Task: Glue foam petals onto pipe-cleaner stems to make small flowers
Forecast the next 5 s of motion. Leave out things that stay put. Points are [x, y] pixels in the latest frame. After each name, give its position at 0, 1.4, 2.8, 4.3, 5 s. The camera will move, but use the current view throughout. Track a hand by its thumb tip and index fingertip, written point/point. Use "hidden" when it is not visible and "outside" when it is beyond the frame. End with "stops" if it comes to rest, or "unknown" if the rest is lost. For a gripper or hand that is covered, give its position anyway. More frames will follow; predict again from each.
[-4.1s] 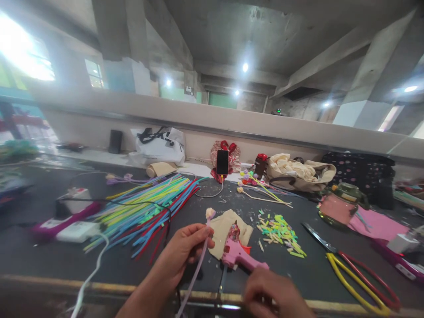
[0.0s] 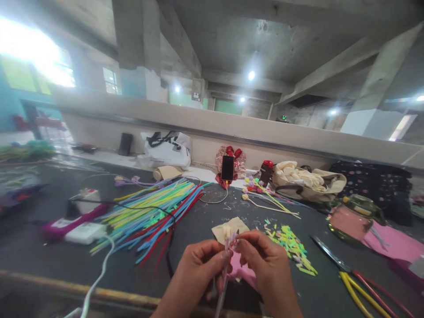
cream flower on lilac pipe-cleaner stem: [228, 237] [220, 226] [216, 227] [200, 233] [209, 231]
small lilac petal: hidden hidden [276, 229] [209, 247] [232, 246]
left hand: [233, 250]/[229, 271] [225, 237]/[223, 247] [220, 238]/[219, 249] [209, 247]/[208, 262] [209, 246]/[211, 258]

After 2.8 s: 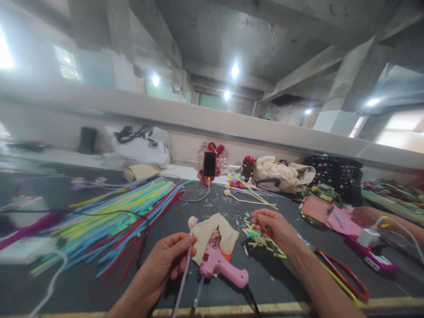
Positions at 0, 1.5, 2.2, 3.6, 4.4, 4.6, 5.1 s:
cream flower on lilac pipe-cleaner stem: [192, 226] [171, 235] [182, 231] [190, 241] [192, 235] [191, 239] [207, 249]
small lilac petal: [254, 221] [182, 249] [206, 244] [201, 266] [198, 252] [198, 258] [210, 244]
left hand: [196, 236]/[196, 248] [180, 248]/[179, 264] [182, 248]/[184, 259] [197, 254]/[197, 277] [196, 249]/[196, 268] [197, 250]/[197, 271] [200, 263]/[202, 274]
right hand: [255, 216]/[252, 216] [187, 246]/[185, 250] [210, 234]/[208, 237] [200, 257]/[202, 261] [200, 246]/[203, 256] [200, 251]/[204, 258] [215, 240]/[216, 245]

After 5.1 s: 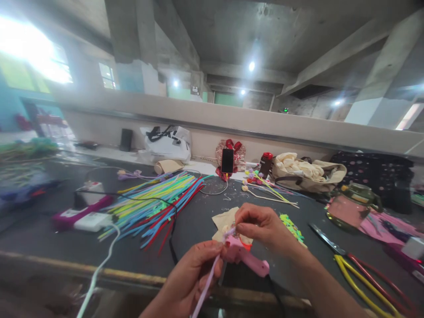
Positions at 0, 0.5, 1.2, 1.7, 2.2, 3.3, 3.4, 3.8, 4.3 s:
cream flower on lilac pipe-cleaner stem: [229, 235] [229, 237] [228, 240] [228, 243] [228, 242] [227, 241] [228, 236] [214, 223] [217, 225]
small lilac petal: [233, 231] [231, 233] [229, 237] [229, 239] [229, 239] [228, 237] [231, 229] [220, 220] [220, 222]
left hand: [224, 246]/[226, 255] [224, 250]/[227, 259] [227, 253]/[228, 262] [224, 257]/[228, 267] [221, 259]/[225, 265] [223, 256]/[226, 266] [222, 251]/[223, 262] [217, 235]/[219, 247] [221, 236]/[221, 249]
right hand: [237, 227]/[238, 232] [234, 233]/[237, 238] [233, 236]/[235, 239] [234, 240]/[234, 244] [233, 240]/[232, 243] [233, 235]/[229, 239] [237, 224]/[231, 227] [230, 227]/[224, 221] [223, 237]/[220, 220]

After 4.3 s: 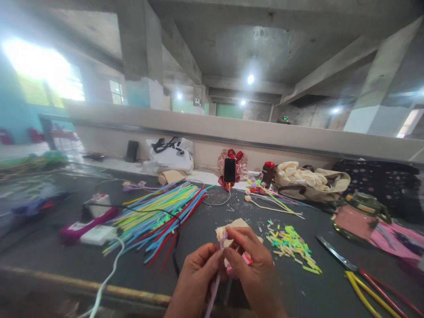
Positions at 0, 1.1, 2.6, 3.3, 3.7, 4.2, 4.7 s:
cream flower on lilac pipe-cleaner stem: [221, 238] [220, 239] [221, 240] [219, 248] [218, 248] [219, 246] [221, 244]
small lilac petal: [225, 235] [224, 238] [225, 238] [224, 246] stops
left hand: [226, 250]/[226, 264] [226, 251]/[225, 262] [226, 254]/[226, 264] [221, 261]/[218, 277] [223, 264]/[220, 274] [226, 263]/[223, 271] [225, 260]/[224, 268]
right hand: [228, 250]/[224, 233] [226, 249]/[226, 243] [229, 252]/[224, 252] [234, 259]/[226, 245] [229, 267]/[226, 243] [229, 260]/[224, 247] [230, 260]/[226, 237]

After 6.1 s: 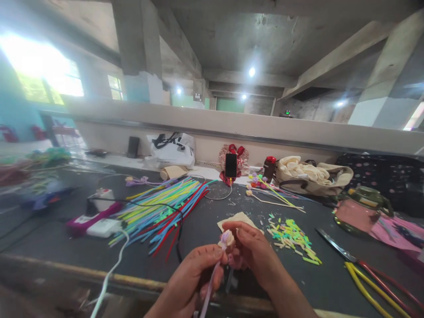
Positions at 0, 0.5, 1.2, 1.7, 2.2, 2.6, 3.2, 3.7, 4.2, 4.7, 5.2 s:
cream flower on lilac pipe-cleaner stem: [227, 240] [225, 245] [229, 247] [229, 250] [228, 250] [227, 252] [227, 248] [231, 256] [229, 258] [233, 264] [229, 249]
small lilac petal: [225, 238] [223, 242] [228, 242] [229, 246] [228, 248] [227, 249] [224, 245] [229, 253] [227, 253] [227, 250] [227, 247]
left hand: [223, 252]/[226, 264] [224, 254]/[219, 243] [220, 254]/[229, 248] [222, 258]/[231, 250] [221, 254]/[229, 251] [221, 254]/[228, 256] [218, 253]/[225, 251] [222, 262]/[230, 257] [223, 255]/[223, 261] [229, 261]/[229, 269] [221, 257]/[216, 247]
right hand: [234, 229]/[225, 228] [229, 237]/[224, 236] [237, 246]/[233, 240] [237, 249]/[234, 251] [235, 246]/[232, 254] [233, 248]/[232, 256] [244, 244]/[236, 233] [228, 272]/[224, 246] [230, 280]/[224, 246] [231, 273]/[224, 258] [224, 271]/[224, 249]

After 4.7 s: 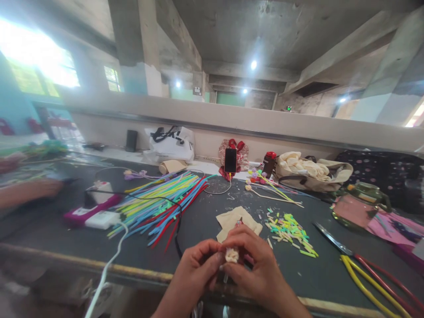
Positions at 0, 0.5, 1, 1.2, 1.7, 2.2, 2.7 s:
cream flower on lilac pipe-cleaner stem: [231, 256] [228, 241] [227, 239] [227, 236] [216, 224] [214, 210] [242, 208]
small lilac petal: [225, 243] [226, 240] [225, 237] [227, 236] [214, 221] [213, 206] [241, 202]
left hand: [227, 253]/[227, 261] [220, 249]/[215, 240] [222, 247]/[216, 234] [222, 246]/[218, 234] [215, 227]/[208, 222] [216, 221]/[211, 212] [201, 229]/[205, 224]
right hand: [229, 265]/[222, 251] [222, 263]/[223, 242] [220, 261]/[222, 238] [227, 250]/[224, 239] [236, 256]/[234, 266] [217, 262]/[210, 264] [236, 244]/[232, 259]

